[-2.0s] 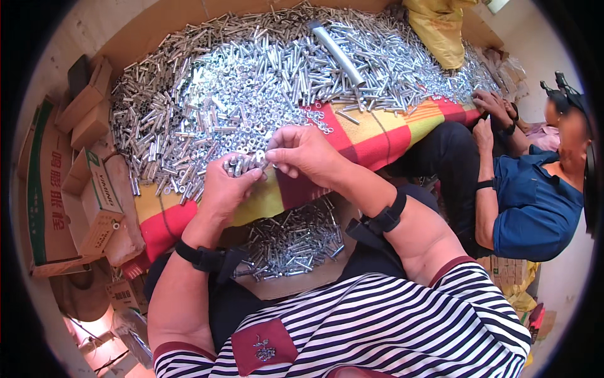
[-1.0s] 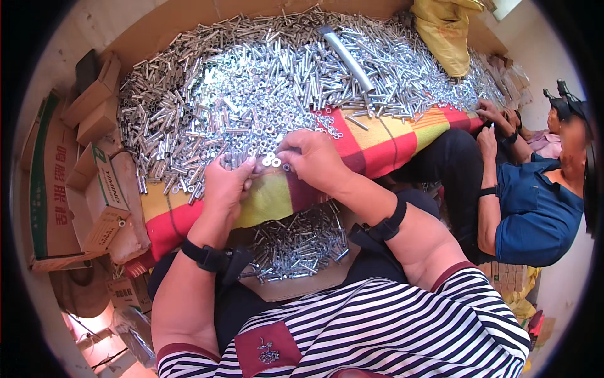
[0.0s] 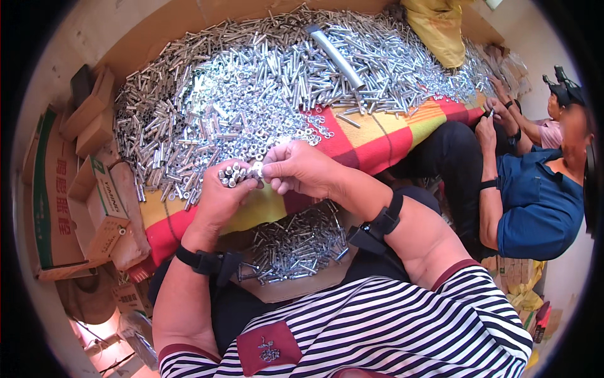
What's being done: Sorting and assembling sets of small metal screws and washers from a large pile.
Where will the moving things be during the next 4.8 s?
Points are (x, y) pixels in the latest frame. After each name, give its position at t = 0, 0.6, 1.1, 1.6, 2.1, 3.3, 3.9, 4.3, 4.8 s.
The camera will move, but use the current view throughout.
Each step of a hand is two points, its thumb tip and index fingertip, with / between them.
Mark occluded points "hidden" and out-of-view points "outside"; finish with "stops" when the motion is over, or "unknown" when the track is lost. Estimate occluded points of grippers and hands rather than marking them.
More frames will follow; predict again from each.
bunch of silver sleeve bolts: (232, 175) (237, 174) (232, 166) (228, 163) (241, 168) (232, 168) (237, 172) (229, 175) (219, 182)
silver sleeve bolt: (256, 171) (259, 170) (256, 165) (254, 165) (268, 167) hidden hidden hidden hidden
silver sleeve bolt: hidden hidden hidden hidden hidden hidden (261, 168) (252, 175) (245, 183)
left hand: (257, 183)/(253, 173) (253, 182)/(246, 174) (252, 171)/(251, 165) (250, 166)/(250, 164) (261, 171)/(256, 171) (253, 170)/(250, 167) (256, 177)/(251, 170) (250, 182)/(250, 175) (238, 185)/(236, 179)
right hand: (264, 167)/(267, 170) (279, 166)/(282, 159) (265, 158)/(258, 153) (266, 155)/(258, 150) (264, 138)/(263, 147) (294, 145)/(296, 143) (278, 153)/(283, 151) (262, 168)/(264, 168) (259, 172)/(263, 168)

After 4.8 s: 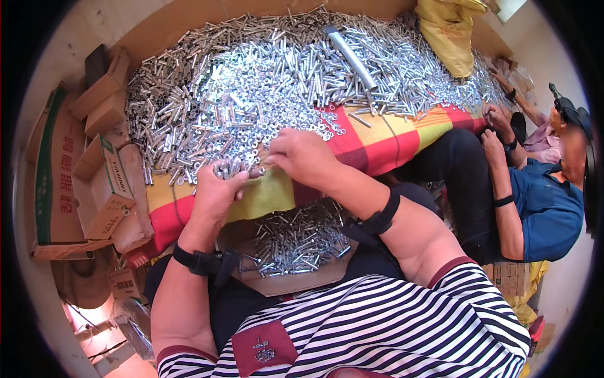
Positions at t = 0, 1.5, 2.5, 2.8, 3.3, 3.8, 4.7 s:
bunch of silver sleeve bolts: (229, 169) (255, 155) (249, 155) (242, 156) (245, 164) (245, 164) (248, 157)
silver sleeve bolt: (255, 172) (284, 154) hidden hidden hidden hidden hidden
left hand: (248, 174)/(247, 167) (273, 164)/(272, 163) (263, 158)/(267, 159) (263, 161)/(260, 159) (263, 170)/(261, 167) (264, 169)/(266, 164) (269, 161)/(267, 158)
right hand: (270, 162)/(274, 159) (280, 121)/(275, 132) (309, 149)/(313, 145) (290, 154)/(289, 150) (290, 150)/(294, 146) (278, 154)/(276, 158) (285, 151)/(279, 147)

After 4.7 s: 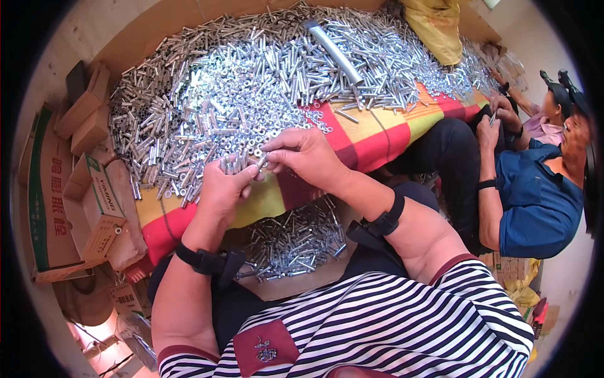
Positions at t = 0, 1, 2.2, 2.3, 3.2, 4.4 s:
bunch of silver sleeve bolts: (234, 164) (222, 164) (220, 163) (225, 163) (225, 161) (248, 166)
left hand: (256, 167)/(254, 163) (239, 167)/(238, 167) (240, 161)/(238, 160) (246, 163)/(244, 162) (245, 156)/(243, 153) (268, 168)/(265, 166)
right hand: (272, 155)/(265, 152) (267, 164)/(262, 145) (290, 129)/(291, 132) (285, 128)/(287, 131) (281, 162)/(281, 155) (255, 129)/(258, 131)

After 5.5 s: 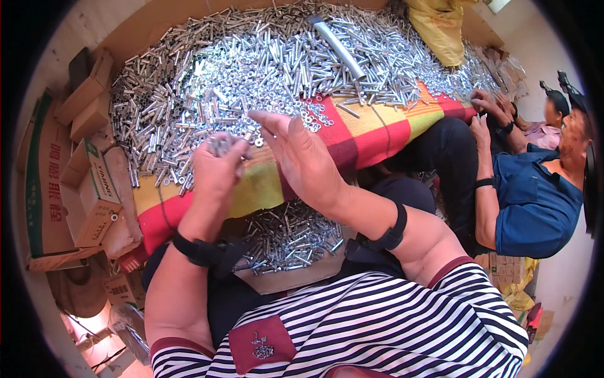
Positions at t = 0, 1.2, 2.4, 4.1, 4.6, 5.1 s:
bunch of silver sleeve bolts: (222, 145) (230, 155) (242, 156) (215, 167) (231, 157) (218, 154)
silver sleeve bolt: hidden hidden hidden hidden (253, 151) (241, 153)
left hand: (251, 147)/(247, 148) (234, 156)/(231, 159) (252, 158)/(240, 159) (229, 169)/(228, 167) (249, 157)/(248, 155) (239, 159)/(238, 159)
right hand: (299, 115)/(259, 115) (272, 122)/(272, 123) (290, 119)/(293, 116) (279, 159)/(283, 150) (263, 142)/(257, 143) (242, 142)/(254, 149)

